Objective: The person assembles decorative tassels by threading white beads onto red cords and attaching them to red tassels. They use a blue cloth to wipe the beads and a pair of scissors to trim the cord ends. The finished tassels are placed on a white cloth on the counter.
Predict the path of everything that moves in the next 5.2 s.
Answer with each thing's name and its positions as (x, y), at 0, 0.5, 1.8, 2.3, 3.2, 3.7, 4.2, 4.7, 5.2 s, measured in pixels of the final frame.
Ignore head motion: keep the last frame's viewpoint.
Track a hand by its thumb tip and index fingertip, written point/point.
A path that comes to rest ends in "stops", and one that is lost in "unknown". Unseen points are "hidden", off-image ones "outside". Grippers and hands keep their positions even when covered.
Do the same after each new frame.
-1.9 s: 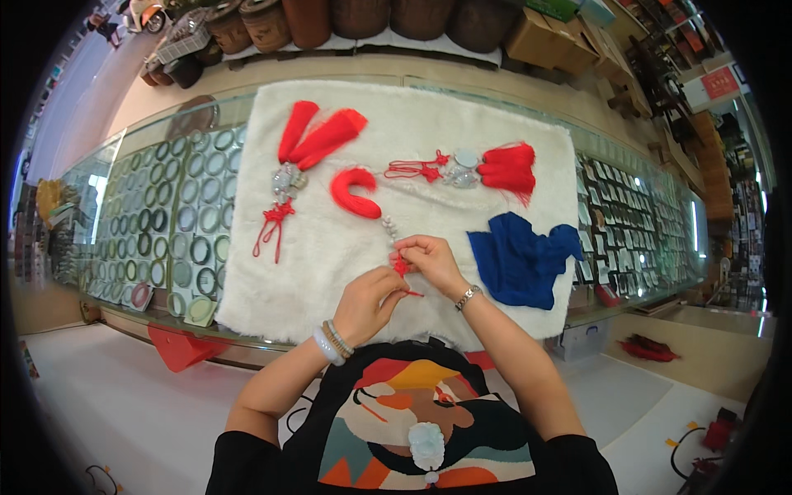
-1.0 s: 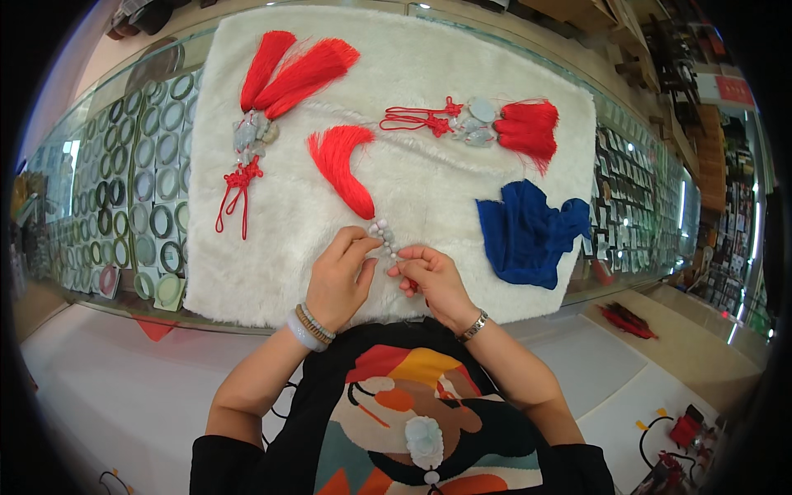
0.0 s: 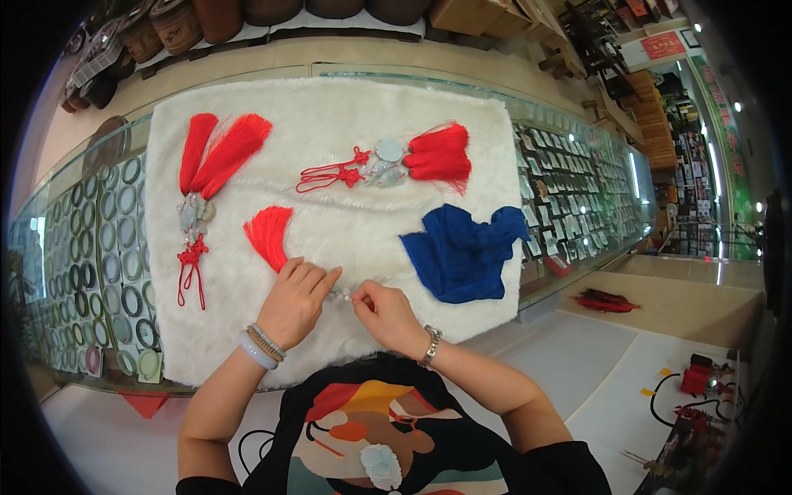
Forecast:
single red tassel with white beads and knotted cord: (317, 287) (323, 296) (300, 270) (301, 278) stops
left hand: (316, 299)/(337, 273) (305, 308)/(315, 291) (321, 297)/(333, 296) (352, 353)/(354, 341) (319, 327)/(328, 326) (333, 347)/(336, 344) (373, 294)/(368, 288) (410, 186)/(407, 174) (411, 186)/(406, 173)
right hand: (357, 303)/(358, 301) (381, 304)/(384, 301) (332, 295)/(335, 296) (338, 307)/(338, 305) (361, 345)/(362, 324) (427, 180)/(429, 178) (428, 181)/(428, 183) (434, 175)/(431, 183) (445, 189)/(436, 188)

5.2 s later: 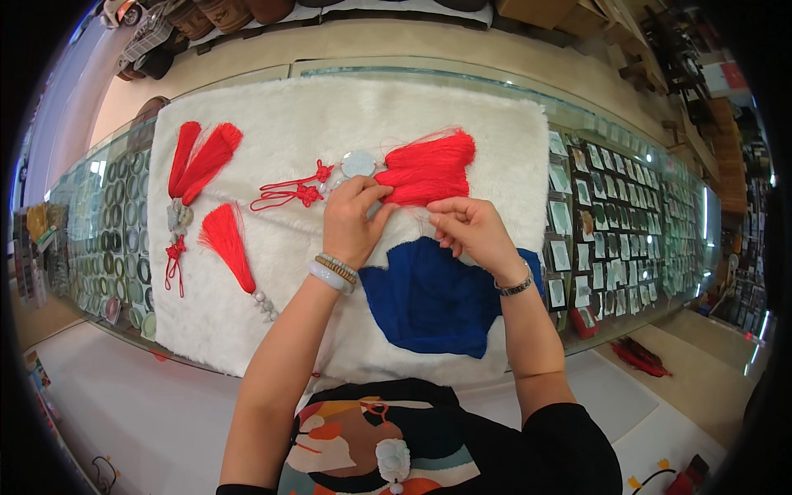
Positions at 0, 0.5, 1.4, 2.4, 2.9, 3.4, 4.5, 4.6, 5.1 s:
wooden counter drawer: hidden hidden hidden hidden hidden hidden (163, 291) (162, 297) (126, 318)
left hand: (393, 206)/(387, 191) (388, 207)/(390, 194) (384, 245)/(388, 250) (189, 351)/(198, 343) (157, 347)/(163, 344) (166, 326)/(180, 321) (164, 305)/(174, 293) (165, 311)/(174, 300) (133, 296)/(134, 294)
right hand: (432, 216)/(427, 211) (427, 238)/(427, 244) (419, 258)/(421, 265) (298, 267)/(308, 272) (155, 323)/(161, 321) (116, 310)/(105, 292) (91, 282)/(84, 270) stops

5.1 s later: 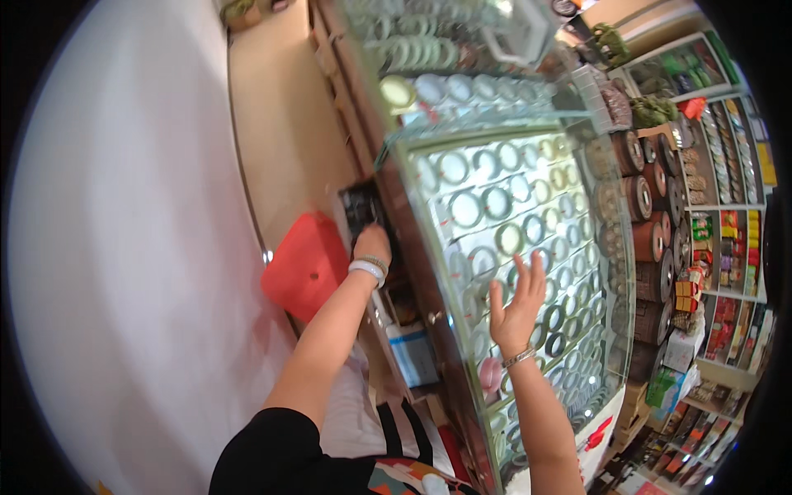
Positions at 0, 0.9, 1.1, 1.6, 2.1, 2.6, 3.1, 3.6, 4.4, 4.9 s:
blue-handled scissors: hidden (309, 291) (314, 290) (337, 301) (378, 285) (336, 282) (510, 474) outside outside outside
left hand: (378, 237)/(377, 233) (300, 299)/(309, 292) (325, 294)/(326, 294) (351, 305)/(348, 308) (399, 281)/(404, 280) (338, 285)/(346, 270) (490, 494)/(518, 458) outside (559, 481)/(559, 475) (557, 482)/(554, 480)
right hand: (494, 284)/(518, 257) (488, 284)/(512, 259) (491, 286)/(515, 260) (487, 298)/(514, 269) (482, 295)/(509, 266) (480, 326)/(482, 304) outside outside outside outside

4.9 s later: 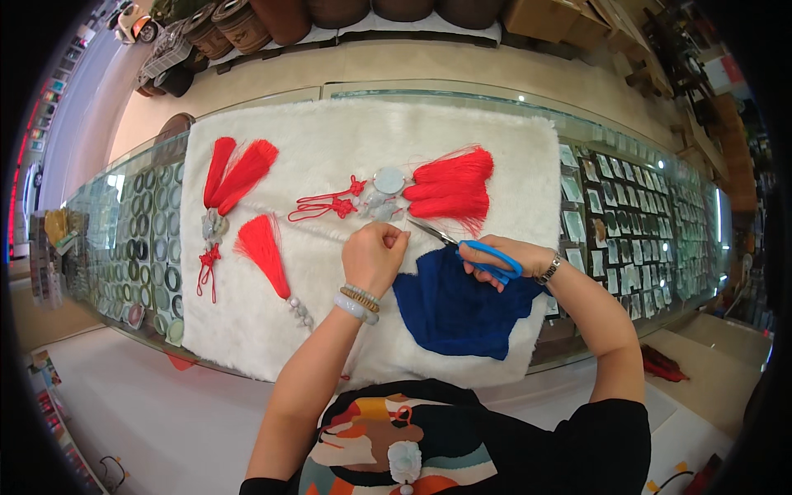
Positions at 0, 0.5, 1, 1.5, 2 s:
blue-handled scissors: (468, 250) (462, 248) (498, 237) (521, 250) (521, 250)
left hand: (406, 234)/(396, 238) (405, 234)/(397, 237) (377, 258)/(374, 256) (298, 374)/(298, 370) (329, 363)/(325, 358)
right hand: (458, 247)/(474, 274) (453, 247)/(472, 272) (494, 255)/(507, 261) (414, 341)/(408, 321) (356, 363)/(354, 361)

